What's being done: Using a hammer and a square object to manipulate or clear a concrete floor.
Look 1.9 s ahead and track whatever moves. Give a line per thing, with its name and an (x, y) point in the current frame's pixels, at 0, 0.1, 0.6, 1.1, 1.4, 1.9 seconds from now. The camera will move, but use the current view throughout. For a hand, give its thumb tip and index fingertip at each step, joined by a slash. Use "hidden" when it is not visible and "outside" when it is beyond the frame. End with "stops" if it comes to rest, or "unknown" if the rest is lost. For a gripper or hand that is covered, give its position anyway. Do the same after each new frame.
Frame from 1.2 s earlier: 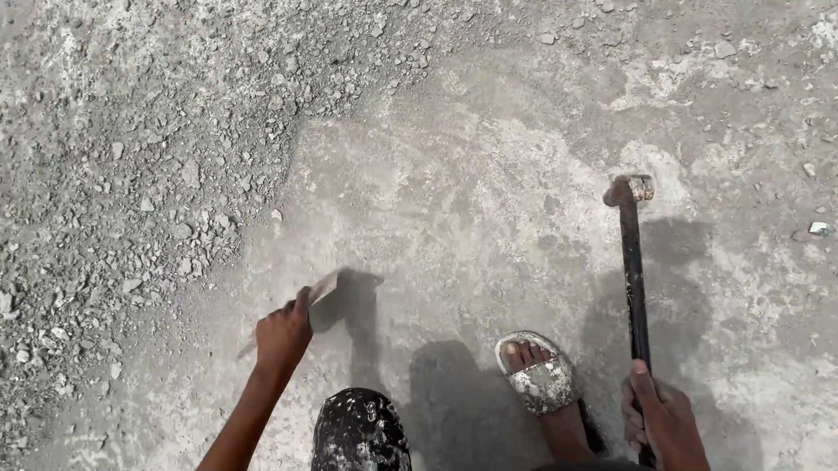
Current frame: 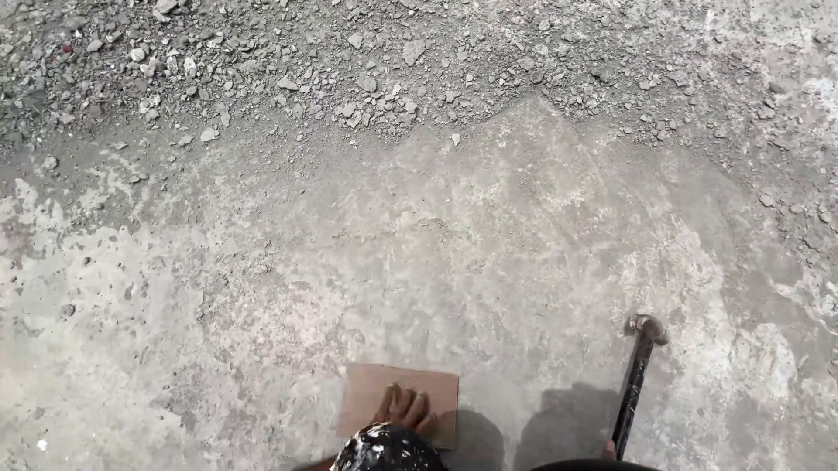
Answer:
black-handled claw hammer: (634, 386) (622, 401) (489, 392) (493, 211) (399, 248) (317, 187)
square brown tile: (398, 403) (394, 422) (406, 413) stops
left hand: (402, 432)/(425, 407) (420, 464)/(434, 446) (469, 426)/(463, 466) (453, 345)/(429, 352) (365, 301)/(352, 314) (362, 268)/(359, 288)
right hand: (622, 432)/(610, 460) (606, 436)/(586, 457) (476, 444)/(467, 463) (661, 367)/(698, 386) (630, 284)/(676, 295) (580, 322)/(610, 328)

